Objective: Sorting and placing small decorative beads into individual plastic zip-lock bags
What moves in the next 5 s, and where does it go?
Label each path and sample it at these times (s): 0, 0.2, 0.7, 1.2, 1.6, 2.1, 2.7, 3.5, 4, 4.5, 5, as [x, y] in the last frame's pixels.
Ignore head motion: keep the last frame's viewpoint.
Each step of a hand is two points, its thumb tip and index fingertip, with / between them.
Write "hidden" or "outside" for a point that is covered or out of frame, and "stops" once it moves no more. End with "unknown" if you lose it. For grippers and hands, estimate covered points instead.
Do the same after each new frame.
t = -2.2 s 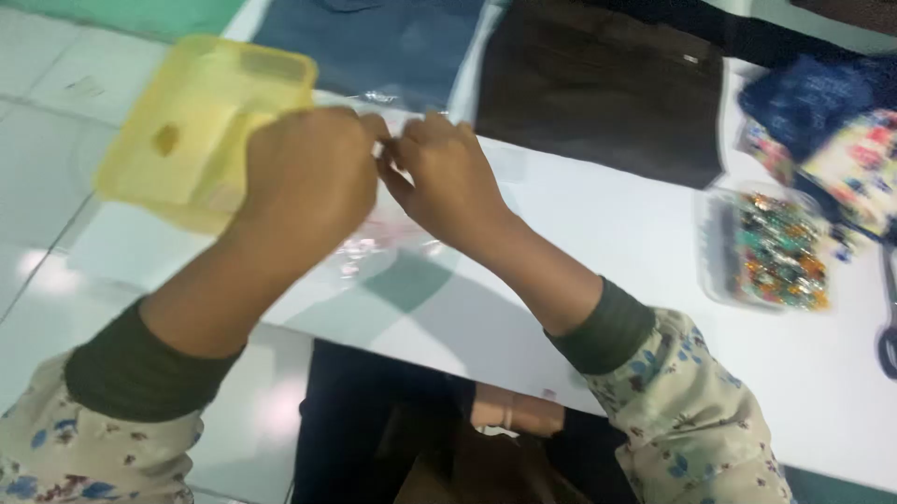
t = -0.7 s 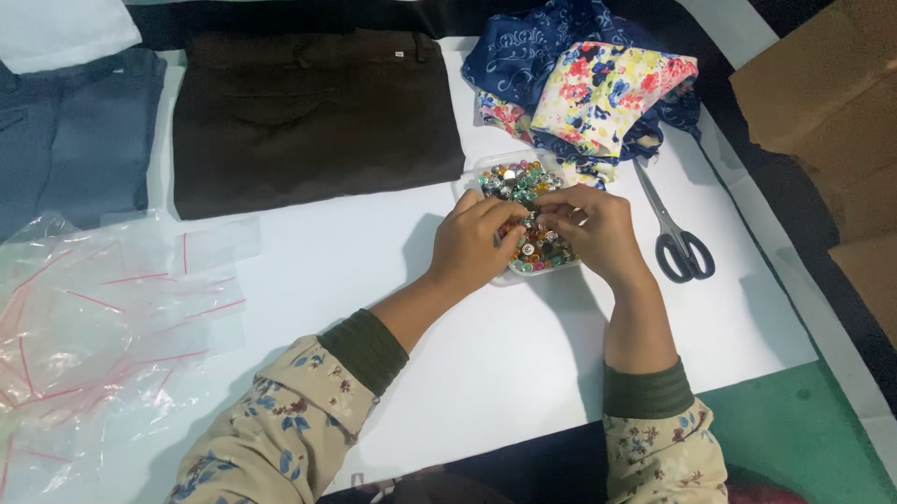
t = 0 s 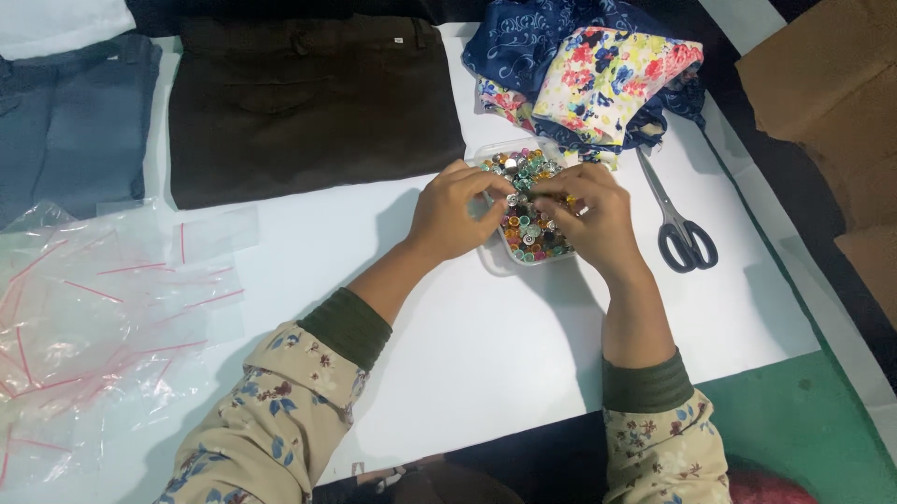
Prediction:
left hand: [501, 205]/[511, 194] [503, 223]/[509, 200] [509, 205]/[515, 188] [504, 230]/[499, 222] [503, 231]/[498, 226] [501, 219]/[496, 213] [500, 219]/[496, 210] [504, 222]/[501, 210] stops
right hand: [536, 199]/[534, 183] [545, 190]/[548, 172] [542, 191]/[532, 177] [554, 200]/[545, 190] [539, 229]/[537, 211] [530, 211]/[525, 199] [520, 223]/[515, 204] [524, 226]/[518, 205] [530, 221]/[521, 203] [526, 224]/[520, 205] [522, 226]/[522, 209]

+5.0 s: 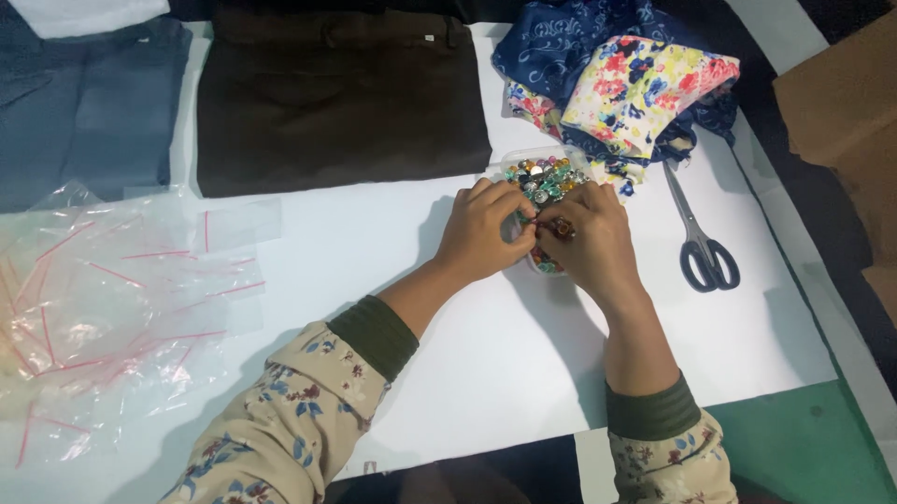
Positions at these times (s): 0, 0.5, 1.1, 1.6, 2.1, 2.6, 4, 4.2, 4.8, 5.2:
pink bead: [534, 221] [467, 222] [363, 233] [368, 226] [368, 212] [361, 208] stops
pink bead: hidden hidden hidden hidden hidden hidden hidden hidden [469, 240] [353, 233]
left hand: [528, 228]/[528, 217] [462, 233]/[458, 223] [357, 240]/[353, 234] [359, 235]/[361, 227] [360, 220]/[362, 212] [398, 255]/[404, 246] [528, 247]/[521, 241] [534, 251]/[528, 244] [461, 244]/[460, 236] [350, 241]/[346, 234]
right hand: [544, 237]/[545, 219] [534, 210]/[537, 208] [389, 224]/[379, 217] [385, 232]/[374, 227] [382, 219]/[377, 215] [423, 271]/[422, 269] [565, 240]/[566, 231] [563, 242]/[566, 233] [562, 243]/[566, 237] [482, 224]/[490, 217]

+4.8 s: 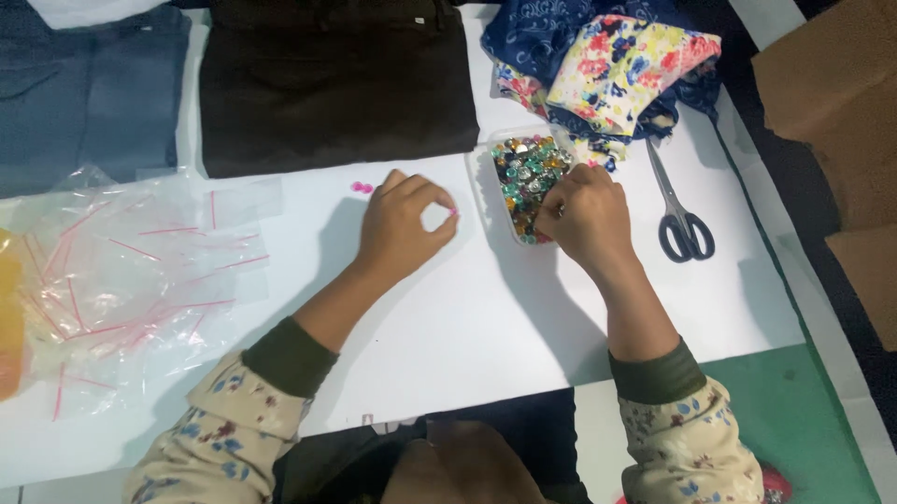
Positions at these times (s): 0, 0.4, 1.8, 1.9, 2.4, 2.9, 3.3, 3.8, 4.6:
pink bead: [455, 213] [349, 209] [351, 191] stops
left hand: [449, 217]/[447, 209] [346, 216]/[343, 209] [349, 198]/[349, 180] [350, 199]/[350, 182] [363, 203]/[368, 177] [511, 218]/[518, 203] [541, 205]/[545, 192] [539, 208]/[539, 192] [533, 208]/[535, 194]
right hand: [544, 216]/[548, 210] [467, 197]/[474, 191] [366, 194]/[362, 182] [368, 194]/[363, 182] [393, 205]/[385, 192] [573, 190]/[564, 177] [561, 202]/[559, 180] [565, 198]/[555, 178] [553, 214]/[552, 198]

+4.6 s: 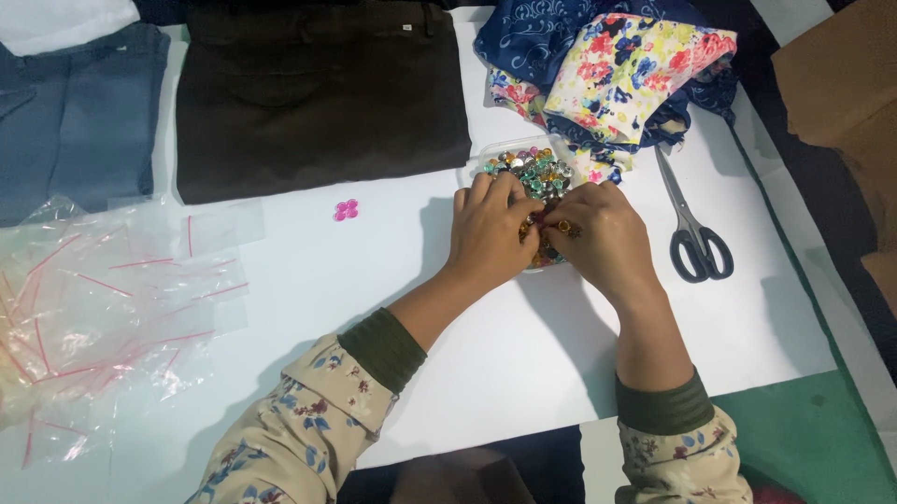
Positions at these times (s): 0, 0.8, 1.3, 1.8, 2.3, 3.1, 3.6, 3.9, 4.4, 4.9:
pink bead: hidden [538, 213] [533, 204] [535, 205] [535, 203] [535, 206] [416, 224] [324, 236] [332, 238] [333, 238]
pink bead: hidden hidden hidden hidden hidden hidden [473, 234] [367, 226] [354, 226] [352, 226]
left hand: [530, 229]/[532, 215] [534, 221]/[537, 210] [533, 204]/[535, 198] [535, 208]/[539, 202] [533, 208]/[538, 201] [533, 208]/[538, 205] [416, 228]/[417, 220] [321, 246]/[318, 238] [330, 248]/[333, 235] [382, 266]/[385, 253]
right hand: [552, 236]/[550, 218] [552, 222]/[547, 206] [553, 227]/[550, 215] [552, 225]/[545, 204] [554, 241]/[550, 225] [537, 258]/[537, 236] [462, 239]/[469, 230] [362, 239]/[369, 228] [357, 238]/[348, 227] [470, 261]/[467, 241]

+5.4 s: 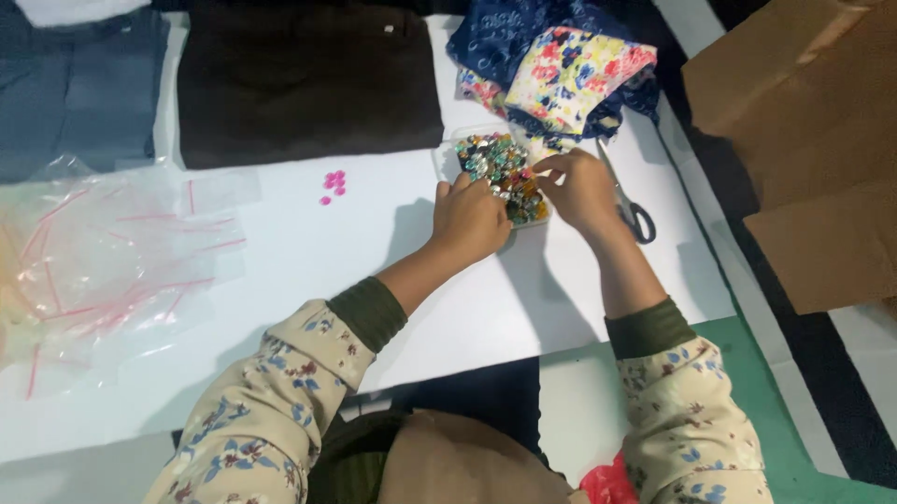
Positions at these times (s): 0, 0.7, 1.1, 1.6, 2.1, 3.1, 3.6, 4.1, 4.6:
small clear zip-lock bag: [221, 190] [221, 190] [221, 190] [221, 190] [221, 190] [221, 190] [211, 189] [200, 187] [213, 205]
pink bead: [528, 172] [522, 173] [490, 177] [447, 182] [398, 187] [317, 210] [337, 201] stops
left hand: [506, 225]/[499, 225] [500, 217]/[492, 218] [506, 215]/[497, 216] [480, 201]/[471, 200] [326, 216]/[320, 215] [263, 202]/[263, 190] [165, 222]/[180, 178] [188, 209]/[195, 174] [195, 198]/[198, 171]
right hand: [541, 181]/[536, 170] [533, 177]/[525, 172] [531, 177]/[525, 169] [525, 182]/[522, 170] [393, 197]/[391, 178] [306, 214]/[296, 211] [193, 222]/[195, 205] [194, 222]/[203, 205] [206, 226]/[196, 185]

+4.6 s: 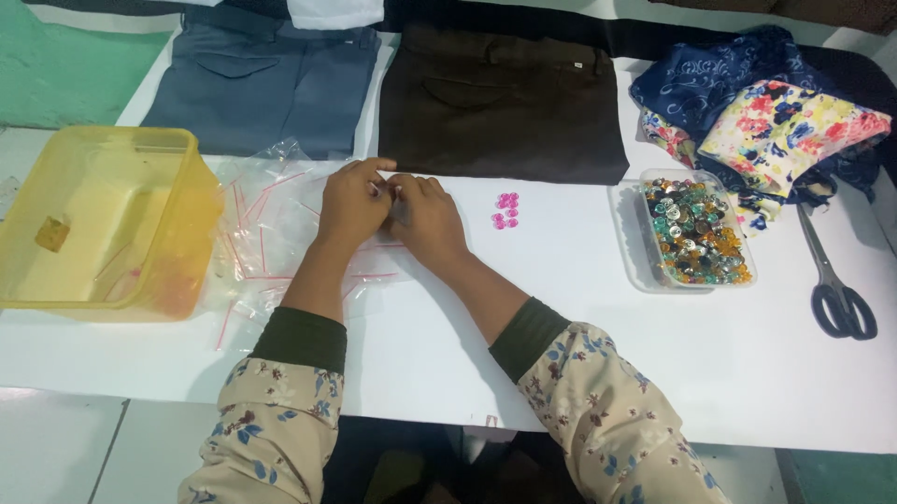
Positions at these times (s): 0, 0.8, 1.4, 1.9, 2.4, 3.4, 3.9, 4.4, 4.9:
small clear zip-lock bag: [391, 204] [445, 224] [453, 227] [459, 235] [450, 238] [446, 223] [449, 224] [462, 220] [460, 220]
left hand: [384, 195]/[395, 171] [458, 204]/[457, 194] [459, 212]/[445, 209] [462, 226]/[454, 223] [459, 255]/[477, 217] [474, 234]/[469, 201] [476, 235]/[470, 203] [487, 233]/[474, 200] [485, 233]/[473, 200]
right hand: [388, 223]/[391, 184] [454, 212]/[468, 167] [471, 219]/[467, 204] [467, 227]/[462, 225] [454, 247]/[458, 232] [504, 224]/[498, 212] [502, 223]/[497, 203] [503, 201]/[502, 186] [500, 222]/[493, 216]

